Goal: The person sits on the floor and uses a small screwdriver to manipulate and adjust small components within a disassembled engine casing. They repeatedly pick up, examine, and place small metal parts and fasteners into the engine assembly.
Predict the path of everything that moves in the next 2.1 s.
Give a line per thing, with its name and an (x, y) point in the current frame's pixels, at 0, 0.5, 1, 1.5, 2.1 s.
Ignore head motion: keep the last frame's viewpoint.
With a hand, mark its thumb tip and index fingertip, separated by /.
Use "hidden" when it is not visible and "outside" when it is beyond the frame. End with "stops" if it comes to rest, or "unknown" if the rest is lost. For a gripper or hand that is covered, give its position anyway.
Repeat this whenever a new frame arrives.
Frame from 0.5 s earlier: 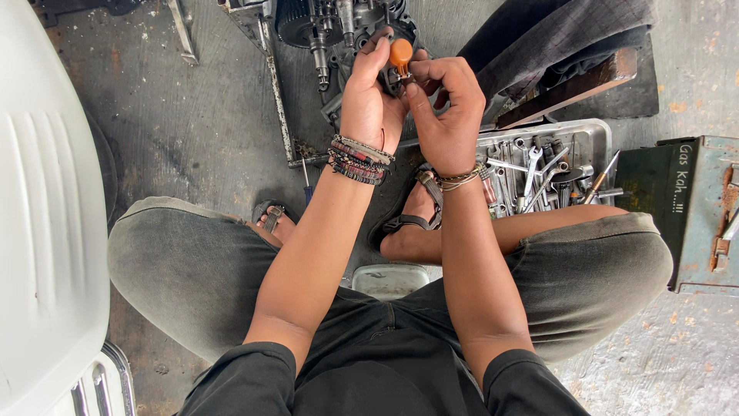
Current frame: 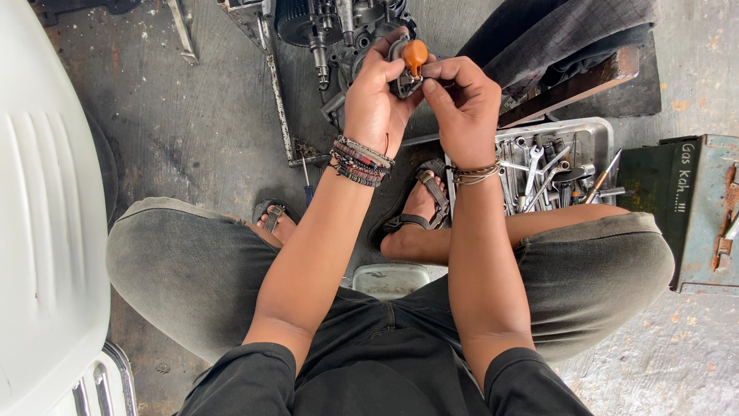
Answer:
stubby orange-handled screwdriver: (416, 55) (428, 59) (438, 64) (438, 66) (434, 71)
left hand: (399, 66)/(403, 34) (416, 77)/(418, 34) (427, 80)/(435, 36) (427, 80)/(435, 43) (423, 82)/(432, 43)
right hand: (429, 80)/(426, 75) (438, 71)/(436, 84) (443, 75)/(446, 44) (443, 78)/(446, 52) (436, 83)/(443, 57)

